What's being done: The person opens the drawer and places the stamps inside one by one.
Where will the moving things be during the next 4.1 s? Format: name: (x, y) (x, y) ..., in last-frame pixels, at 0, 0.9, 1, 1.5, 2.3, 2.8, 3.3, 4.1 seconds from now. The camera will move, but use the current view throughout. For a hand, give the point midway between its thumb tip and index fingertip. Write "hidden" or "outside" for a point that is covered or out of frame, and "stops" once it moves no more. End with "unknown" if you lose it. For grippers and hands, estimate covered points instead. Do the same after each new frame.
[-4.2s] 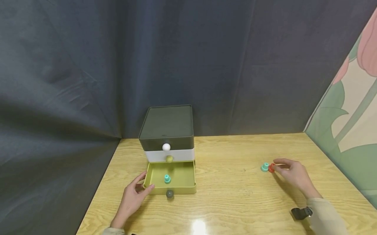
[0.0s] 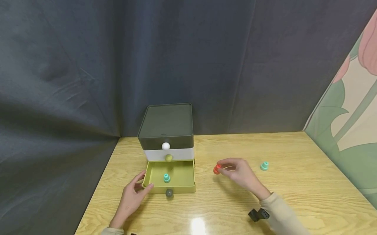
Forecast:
red stamp: (217, 169) (203, 171) (202, 171) (194, 172) (182, 173) (177, 174) (175, 177) (174, 177)
right hand: (222, 168) (209, 170) (208, 170) (199, 171) (186, 172) (180, 174) (178, 177) (177, 177)

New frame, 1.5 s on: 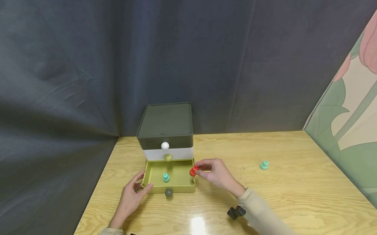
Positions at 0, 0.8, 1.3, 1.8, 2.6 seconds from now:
red stamp: (194, 172) (182, 173) (177, 174) (175, 176) (174, 177)
right hand: (198, 170) (186, 171) (180, 174) (177, 177) (176, 177)

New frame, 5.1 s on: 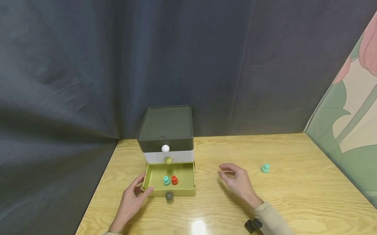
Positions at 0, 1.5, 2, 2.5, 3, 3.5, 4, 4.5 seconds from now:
teal stamp: (265, 168) (265, 168) (265, 168) (265, 167) (265, 166) (261, 164) (255, 164) (245, 167)
right hand: (223, 171) (264, 161) (269, 162) (269, 163) (270, 163) (267, 162) (260, 162) (251, 165)

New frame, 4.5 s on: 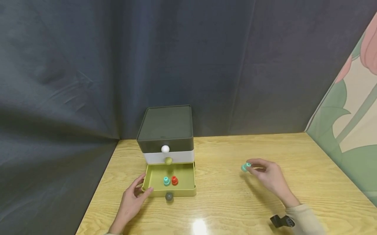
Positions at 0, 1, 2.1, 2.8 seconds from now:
teal stamp: (246, 167) (221, 170) (199, 173) (186, 174)
right hand: (251, 165) (226, 168) (203, 173) (189, 173)

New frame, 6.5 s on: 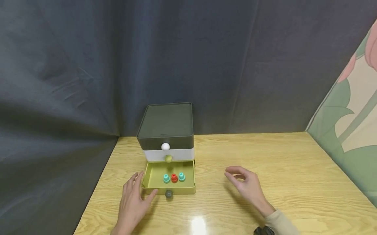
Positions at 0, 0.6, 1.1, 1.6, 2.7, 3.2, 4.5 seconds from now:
green drawer with dark knob: (169, 179) (169, 179) (169, 179) (169, 179) (170, 173) (171, 170) (172, 165)
left hand: (154, 180) (163, 192) (170, 196) (173, 197) (174, 188) (175, 181) (175, 171)
right hand: (231, 173) (246, 173) (248, 173) (248, 174) (246, 175) (245, 177) (243, 180)

